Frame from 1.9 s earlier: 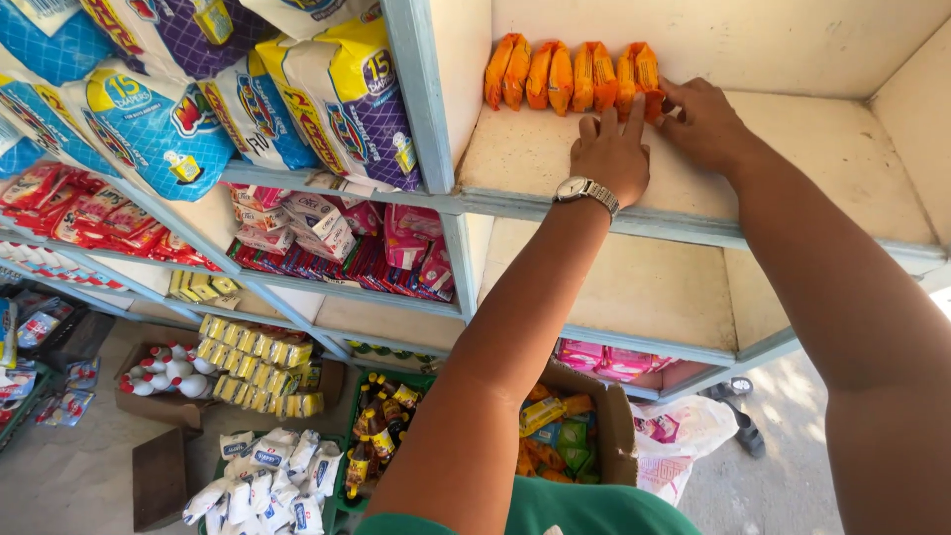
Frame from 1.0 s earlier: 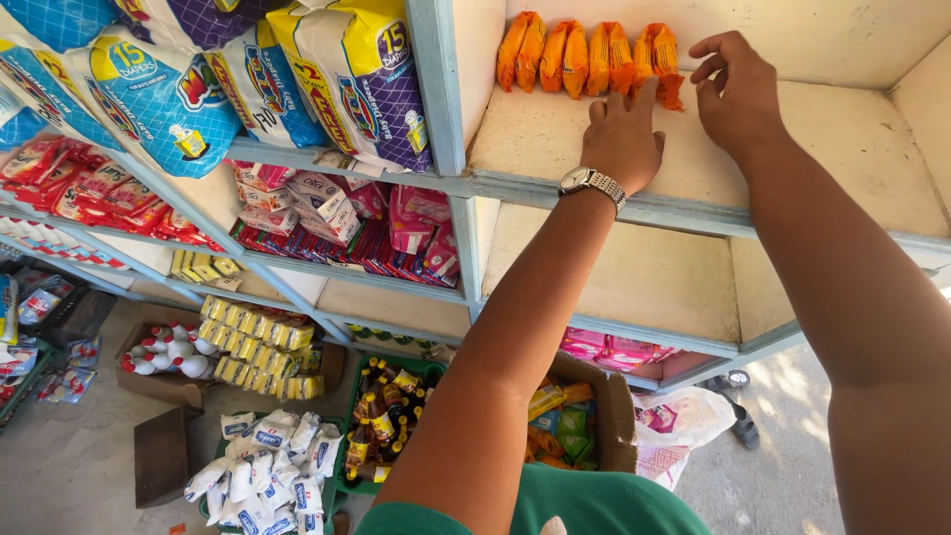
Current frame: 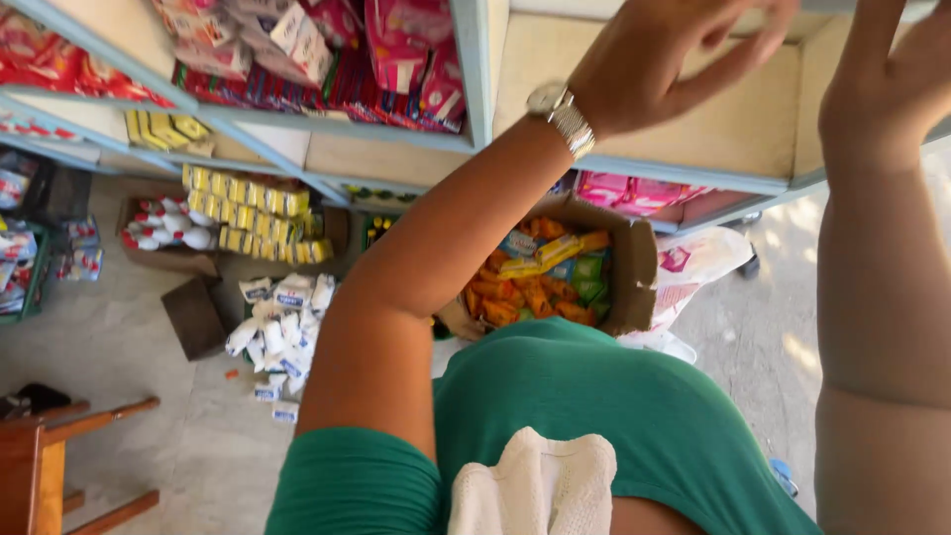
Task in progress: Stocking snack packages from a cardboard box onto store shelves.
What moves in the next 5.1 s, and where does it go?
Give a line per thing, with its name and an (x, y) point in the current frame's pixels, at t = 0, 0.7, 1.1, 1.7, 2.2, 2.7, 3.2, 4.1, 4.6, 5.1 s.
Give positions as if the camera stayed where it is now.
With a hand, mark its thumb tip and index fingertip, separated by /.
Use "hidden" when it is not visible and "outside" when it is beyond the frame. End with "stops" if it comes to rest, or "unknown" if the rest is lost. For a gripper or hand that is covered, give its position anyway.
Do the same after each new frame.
orange twin snack pack: (499, 311) (499, 311) (499, 311) (499, 311) (523, 288) (520, 276) (530, 258) (537, 247) (548, 248) (558, 240)
right hand: (863, 24)/outside (586, 279)/(579, 263) (578, 311)/(572, 295) (550, 329)/(542, 310) (543, 323)/(538, 299) (545, 322)/(547, 304) (542, 310)/(549, 287) (581, 283)/(577, 272) (607, 268)/(600, 254) (605, 258)/(609, 253)

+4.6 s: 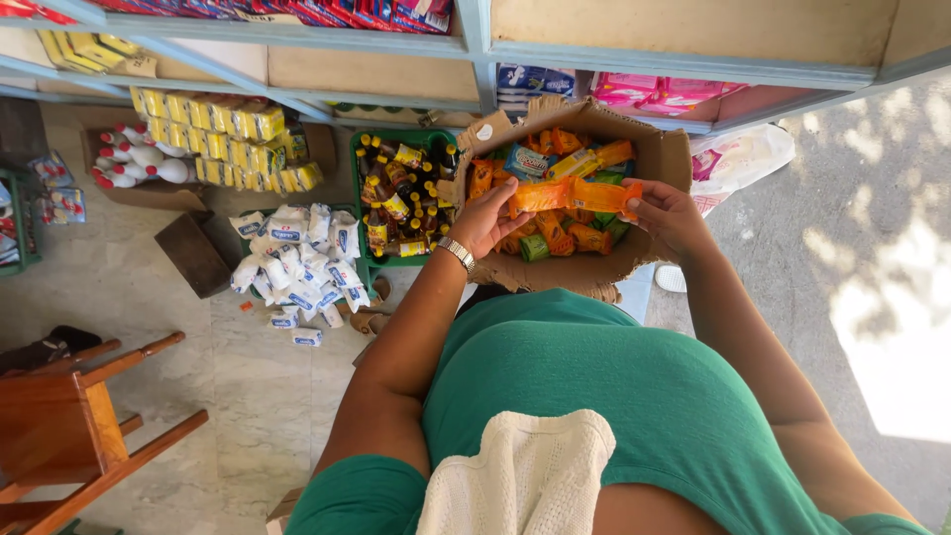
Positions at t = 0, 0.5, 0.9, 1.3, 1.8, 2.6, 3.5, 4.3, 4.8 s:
orange twin snack pack: (574, 195) (599, 197) (615, 204) (638, 221) (658, 270) outside hidden outside outside
left hand: (510, 181)/(523, 186) (537, 177)/(545, 173) (570, 189)/(559, 159) (583, 198)/(569, 157) (582, 205)/(566, 158) (702, 171)/(696, 118) outside outside outside
right hand: (634, 199)/(626, 182) (634, 189)/(638, 182) (628, 190)/(631, 181) (627, 192)/(629, 181) (615, 203)/(618, 193) (735, 188)/(750, 180) outside outside outside

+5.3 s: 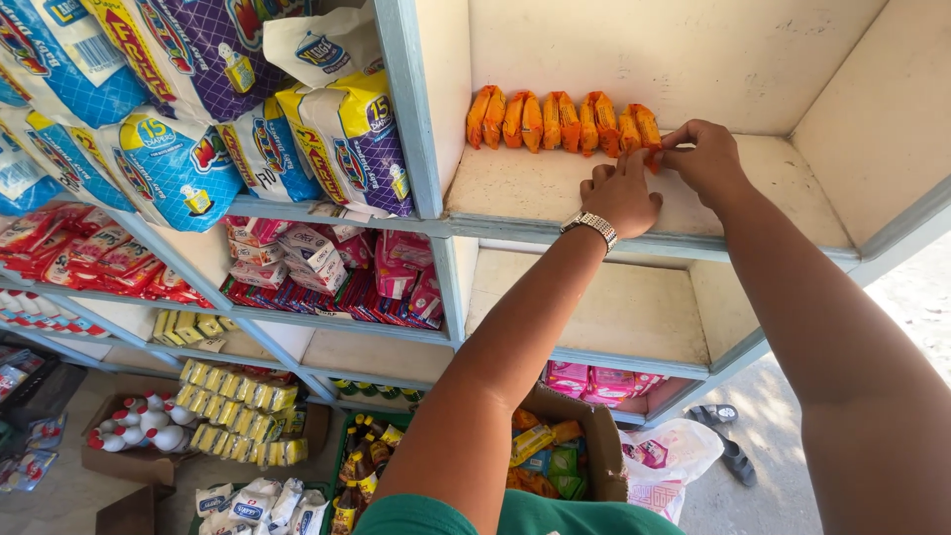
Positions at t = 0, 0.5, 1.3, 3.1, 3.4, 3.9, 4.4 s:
left hand: (656, 204)/(642, 149) (655, 200)/(629, 147) (657, 190)/(624, 144) (563, 349)/(576, 335) (496, 414)/(508, 408) (493, 452)/(495, 442) (489, 481)/(484, 449)
right hand: (660, 160)/(668, 150) (658, 150)/(656, 134) (656, 153)/(652, 128) (721, 309)/(726, 300) (655, 368)/(661, 348) (568, 471)/(566, 447) (556, 512)/(554, 490)

